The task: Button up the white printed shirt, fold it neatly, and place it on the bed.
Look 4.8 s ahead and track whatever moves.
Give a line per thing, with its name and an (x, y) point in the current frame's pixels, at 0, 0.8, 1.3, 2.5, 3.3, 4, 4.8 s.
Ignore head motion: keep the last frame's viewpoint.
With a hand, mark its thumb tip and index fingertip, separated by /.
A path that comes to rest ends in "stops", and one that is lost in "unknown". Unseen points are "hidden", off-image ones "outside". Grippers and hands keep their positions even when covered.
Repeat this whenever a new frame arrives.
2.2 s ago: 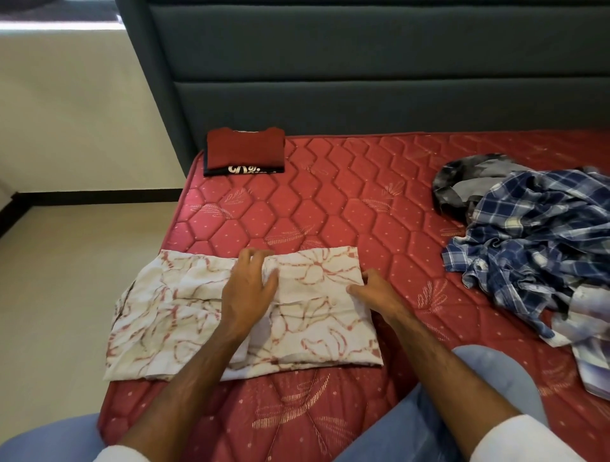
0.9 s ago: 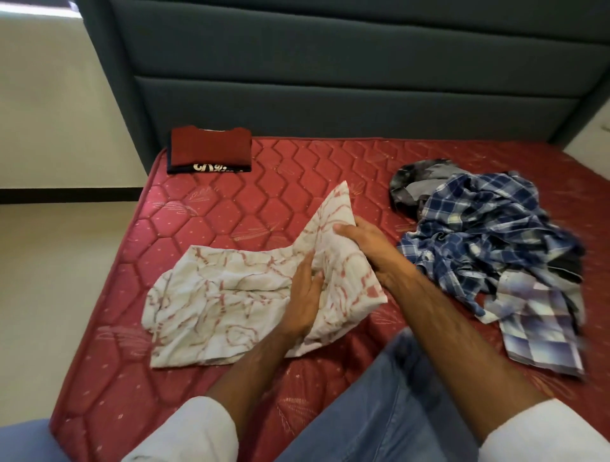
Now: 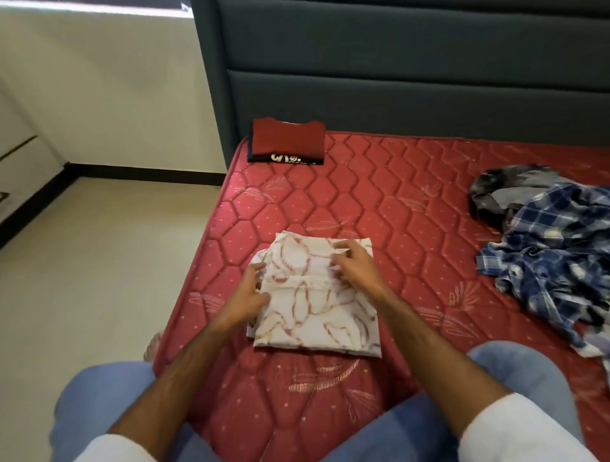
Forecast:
white printed shirt: (315, 297) (322, 286) (304, 218) (327, 299) (352, 211) (361, 146) (361, 145)
left hand: (270, 297)/(268, 266) (317, 261)/(308, 253) (264, 220)/(310, 237) (282, 280)/(286, 280) (312, 191)/(316, 196) (330, 149)/(325, 141) (378, 227)/(375, 221)
right hand: (338, 256)/(342, 249) (340, 258)/(342, 245) (318, 228)/(303, 222) (375, 296)/(370, 289) (394, 193)/(389, 188) (388, 152)/(393, 154) (410, 231)/(409, 221)

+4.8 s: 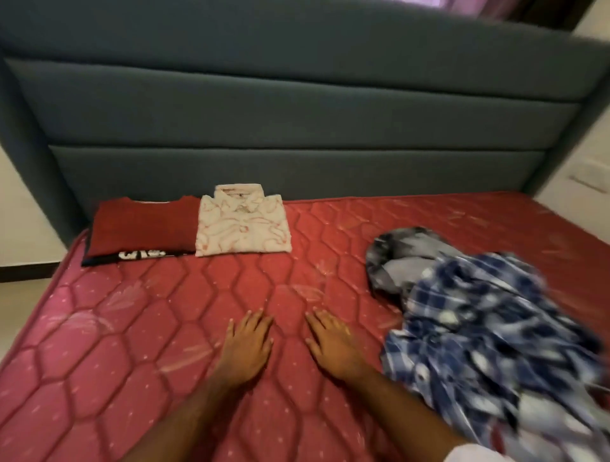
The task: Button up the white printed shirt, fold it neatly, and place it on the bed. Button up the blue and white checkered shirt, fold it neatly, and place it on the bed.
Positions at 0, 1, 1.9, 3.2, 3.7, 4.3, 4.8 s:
blue and white checkered shirt: (481, 343) (480, 373) (433, 410) outside outside (141, 308) (99, 297)
left hand: (272, 343)/(271, 328) (403, 397)/(401, 409) (430, 369)/(441, 375) outside outside/(75, 431) unknown
right hand: (312, 343)/(312, 322) (485, 417)/(480, 369) (505, 439)/(503, 366) outside (89, 418)/(99, 405) outside unknown

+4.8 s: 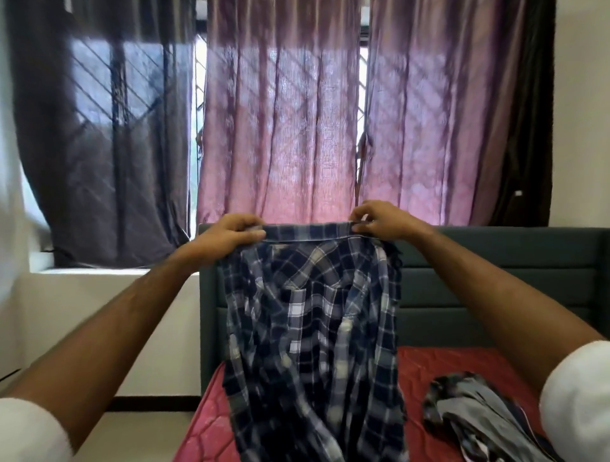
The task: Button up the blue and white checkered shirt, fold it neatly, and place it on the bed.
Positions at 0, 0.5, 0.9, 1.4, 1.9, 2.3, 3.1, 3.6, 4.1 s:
blue and white checkered shirt: (313, 343) (308, 370) (305, 369) (310, 346) (334, 310) (334, 290) (308, 310) (301, 359) (305, 325)
left hand: (265, 238)/(272, 240) (312, 262)/(335, 258) (302, 249)/(302, 243) (296, 208)/(289, 211) (260, 211)/(270, 209) (270, 163)/(258, 168) (252, 212)/(261, 217) (251, 256)/(257, 258) (279, 222)/(272, 221)
right hand: (351, 229)/(350, 229) (316, 224)/(310, 223) (309, 240)/(312, 239) (323, 232)/(321, 235) (343, 173)/(346, 175) (376, 163)/(379, 175) (363, 182)/(352, 187) (352, 295)/(349, 290) (330, 240)/(336, 242)

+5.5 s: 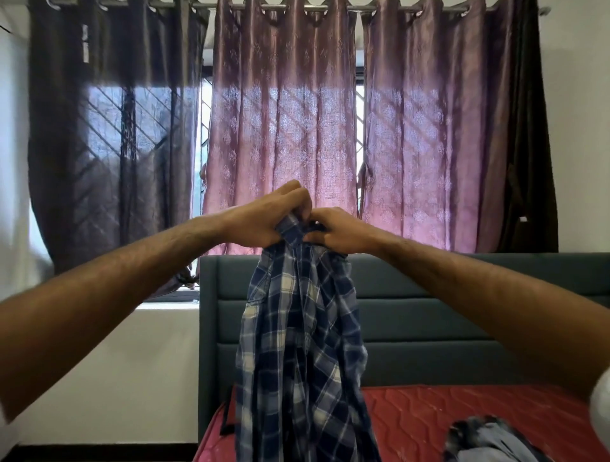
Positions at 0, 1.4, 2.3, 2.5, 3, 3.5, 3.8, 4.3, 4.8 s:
blue and white checkered shirt: (303, 357) (314, 350) outside outside outside outside outside outside outside
left hand: (293, 232)/(303, 214) (239, 213)/(265, 212) (232, 452)/(233, 450) outside/(263, 450) outside outside outside outside outside
right hand: (305, 239)/(298, 233) (375, 188)/(362, 201) (294, 434)/(293, 417) (313, 436)/(323, 424) outside outside outside outside outside

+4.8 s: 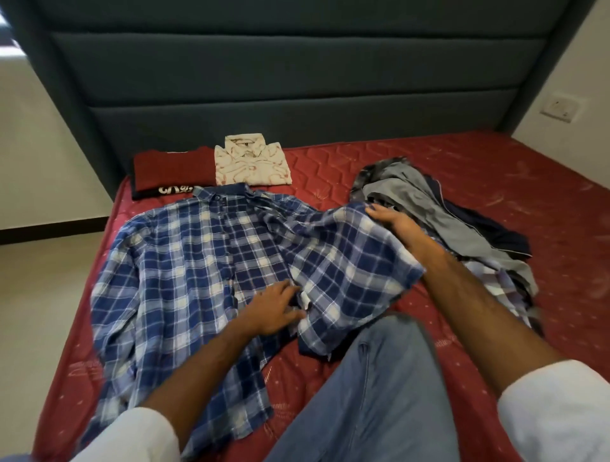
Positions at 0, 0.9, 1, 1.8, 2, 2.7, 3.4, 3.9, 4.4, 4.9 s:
blue and white checkered shirt: (234, 276) (230, 288) (228, 288) (223, 276) (224, 275) (223, 308) (234, 274) (232, 278) (240, 295) (236, 296)
left hand: (307, 313)/(299, 287) (243, 391)/(254, 363) (237, 383)/(249, 360) (247, 387)/(244, 364) (218, 360)/(224, 351) (283, 328)/(289, 319) (316, 294)/(311, 288) (308, 275)/(315, 274) (338, 340)/(325, 336) (340, 339)/(334, 301)
right hand: (362, 209)/(350, 210) (313, 353)/(300, 331) (320, 356)/(302, 332) (305, 347)/(283, 328) (295, 313)/(289, 316) (348, 294)/(342, 289) (356, 319)/(360, 291) (357, 309)/(357, 287) (408, 272)/(401, 262) (354, 293)/(368, 280)

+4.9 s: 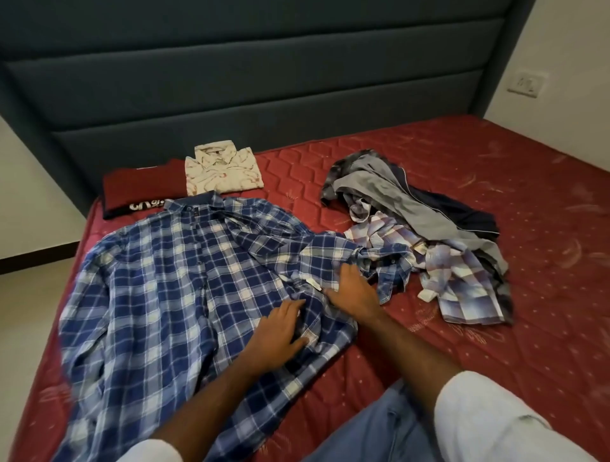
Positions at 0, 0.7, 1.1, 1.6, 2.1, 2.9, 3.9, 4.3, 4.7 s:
blue and white checkered shirt: (202, 305) (202, 309) (203, 309) (198, 320) (193, 330) (190, 329) (208, 323) stops
left hand: (311, 337)/(303, 300) (332, 357)/(320, 304) (340, 368)/(339, 323) (268, 434)/(274, 409) (272, 421)/(274, 408) (287, 409)/(277, 406) (280, 357)/(282, 348) (225, 369)/(226, 356) (205, 442)/(203, 403)
right hand: (322, 290)/(337, 276) (361, 285)/(362, 272) (340, 312)/(331, 273) (327, 377)/(295, 376) (347, 373)/(329, 366) (373, 356)/(361, 363) (309, 342)/(322, 309) (285, 354)/(294, 347) (248, 411)/(243, 384)

